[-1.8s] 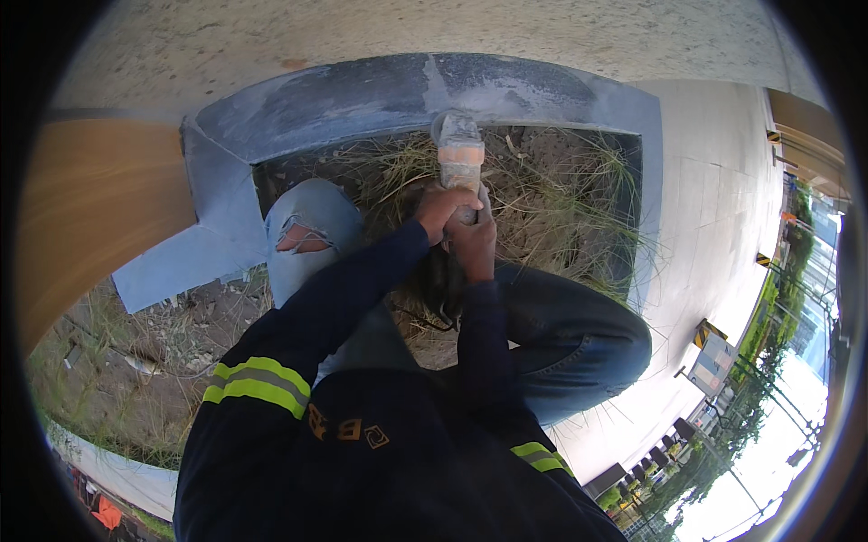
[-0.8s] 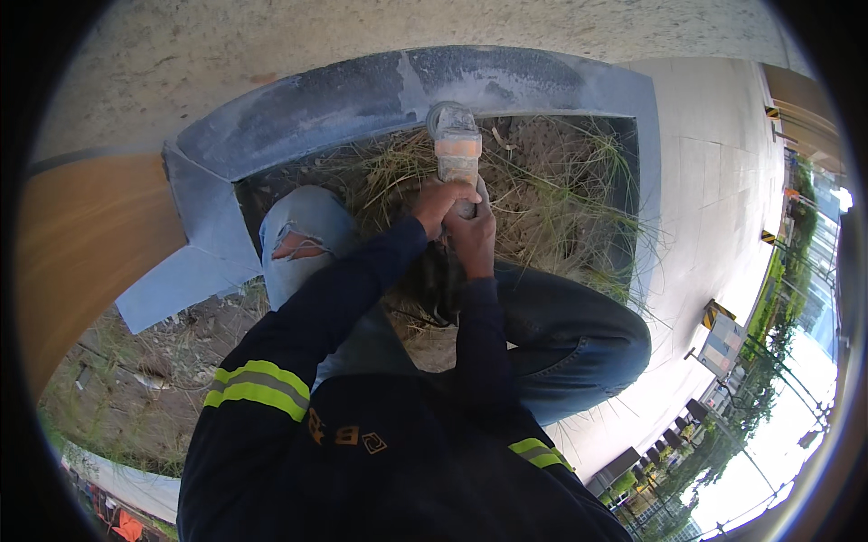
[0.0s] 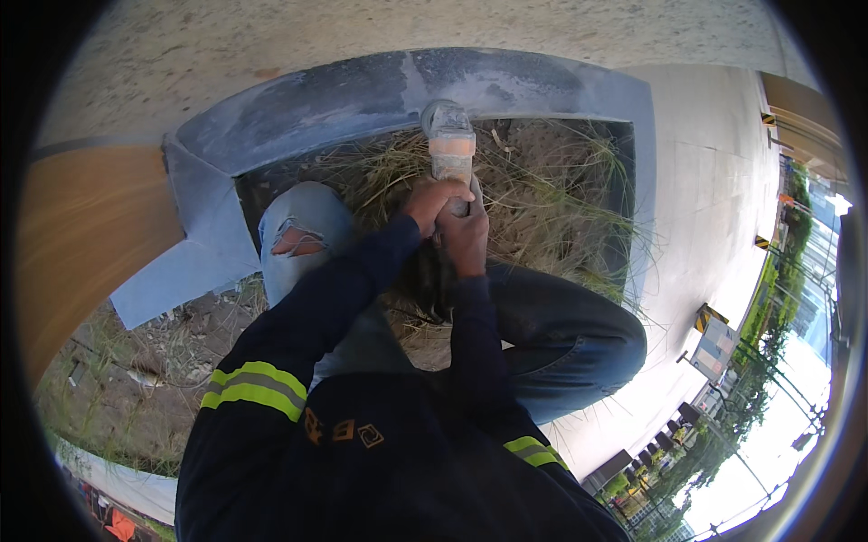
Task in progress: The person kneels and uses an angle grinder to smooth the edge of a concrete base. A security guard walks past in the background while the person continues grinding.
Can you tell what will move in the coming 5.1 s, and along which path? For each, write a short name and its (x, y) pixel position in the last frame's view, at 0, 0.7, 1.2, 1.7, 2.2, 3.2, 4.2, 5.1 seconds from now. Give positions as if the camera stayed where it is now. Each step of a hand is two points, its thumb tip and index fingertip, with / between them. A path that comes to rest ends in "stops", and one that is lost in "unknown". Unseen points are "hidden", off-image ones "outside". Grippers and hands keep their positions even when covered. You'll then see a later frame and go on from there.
dusty orange and grey angle grinder: (452, 157) (449, 155) (449, 154) (435, 151) (445, 150) (439, 147) (439, 128) (436, 114)
left hand: (465, 195)/(467, 187) (464, 190)/(465, 182) (463, 191)/(464, 182) (455, 186)/(454, 178) (465, 188)/(465, 178) (463, 180)/(464, 172) (457, 164)/(458, 156) (458, 147)/(459, 140)
right hand: (439, 204)/(469, 175) (438, 200)/(468, 173) (437, 199)/(467, 171) (428, 198)/(454, 169) (437, 198)/(458, 173) (437, 191)/(455, 166) (428, 177)/(451, 148) (428, 159)/(442, 140)

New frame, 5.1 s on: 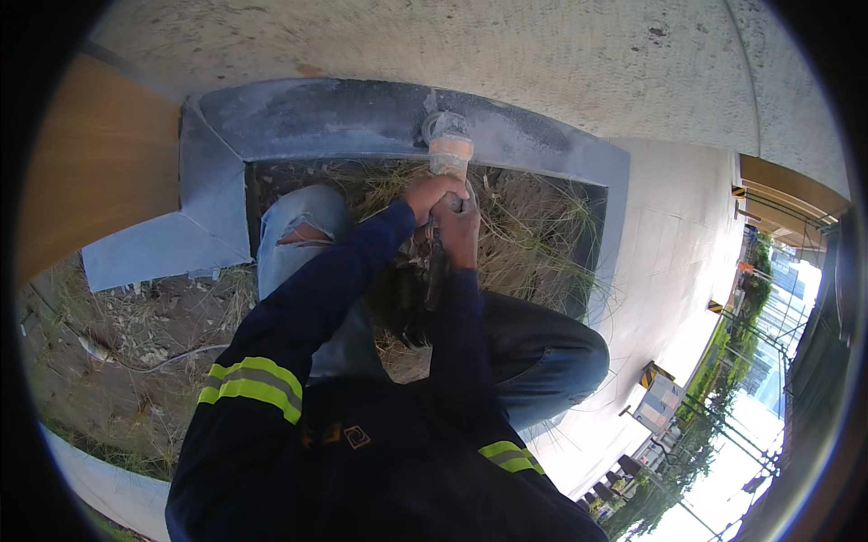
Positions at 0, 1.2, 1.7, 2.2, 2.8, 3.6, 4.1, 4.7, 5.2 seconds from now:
dusty orange and grey angle grinder: (449, 156) (445, 136) (451, 136) (455, 144) (448, 143) (451, 138) (447, 137) (447, 145) (456, 154)
left hand: (462, 190)/(463, 184) (461, 166)/(463, 163) (464, 167)/(465, 162) (470, 178)/(470, 174) (462, 174)/(464, 172) (466, 171)/(467, 169) (460, 168)/(462, 167) (462, 179)/(463, 177) (466, 184)/(468, 181)
right hand: (434, 196)/(448, 181) (432, 174)/(444, 162) (434, 172)/(447, 160) (440, 184)/(453, 172) (434, 183)/(448, 170) (440, 177)/(449, 167) (432, 177)/(445, 165) (434, 187)/(446, 175) (439, 189)/(451, 178)

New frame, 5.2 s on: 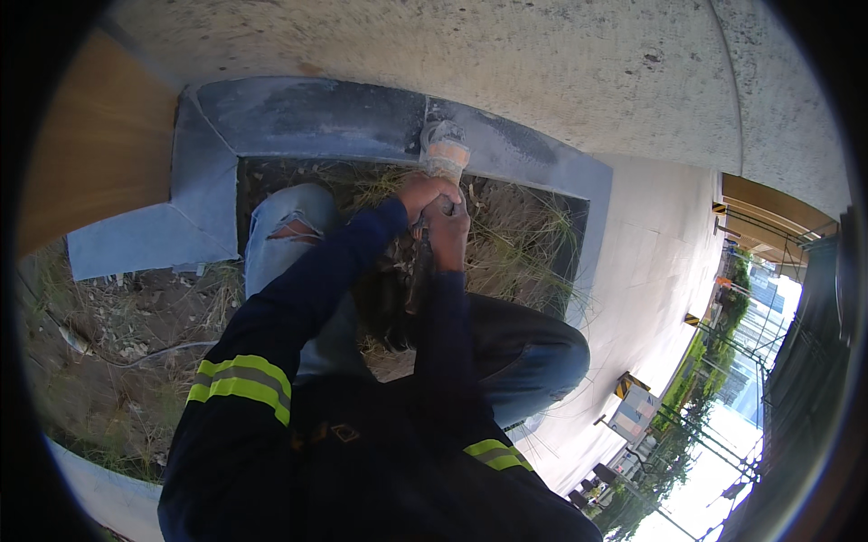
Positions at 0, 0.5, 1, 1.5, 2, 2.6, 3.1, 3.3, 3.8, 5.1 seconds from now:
dusty orange and grey angle grinder: (445, 161) (442, 166) (436, 160) (438, 168) (444, 180) (436, 171) (441, 174) (440, 165) (440, 165) (443, 192)
left hand: (453, 191)/(455, 189) (451, 199)/(452, 197) (448, 196)/(450, 193) (449, 200)/(451, 199) (453, 210)/(454, 210) (447, 205)/(450, 206) (449, 204)/(451, 205) (450, 199)/(452, 199) (452, 197)/(455, 196) (452, 225)/(454, 222)
right hand: (427, 195)/(438, 184) (425, 203)/(438, 190) (423, 202)/(433, 190) (422, 205)/(436, 192) (425, 214)/(440, 202) (421, 211)/(433, 201) (422, 211)/(435, 197) (422, 205)/(437, 193) (424, 202)/(438, 189) (427, 231)/(441, 216)

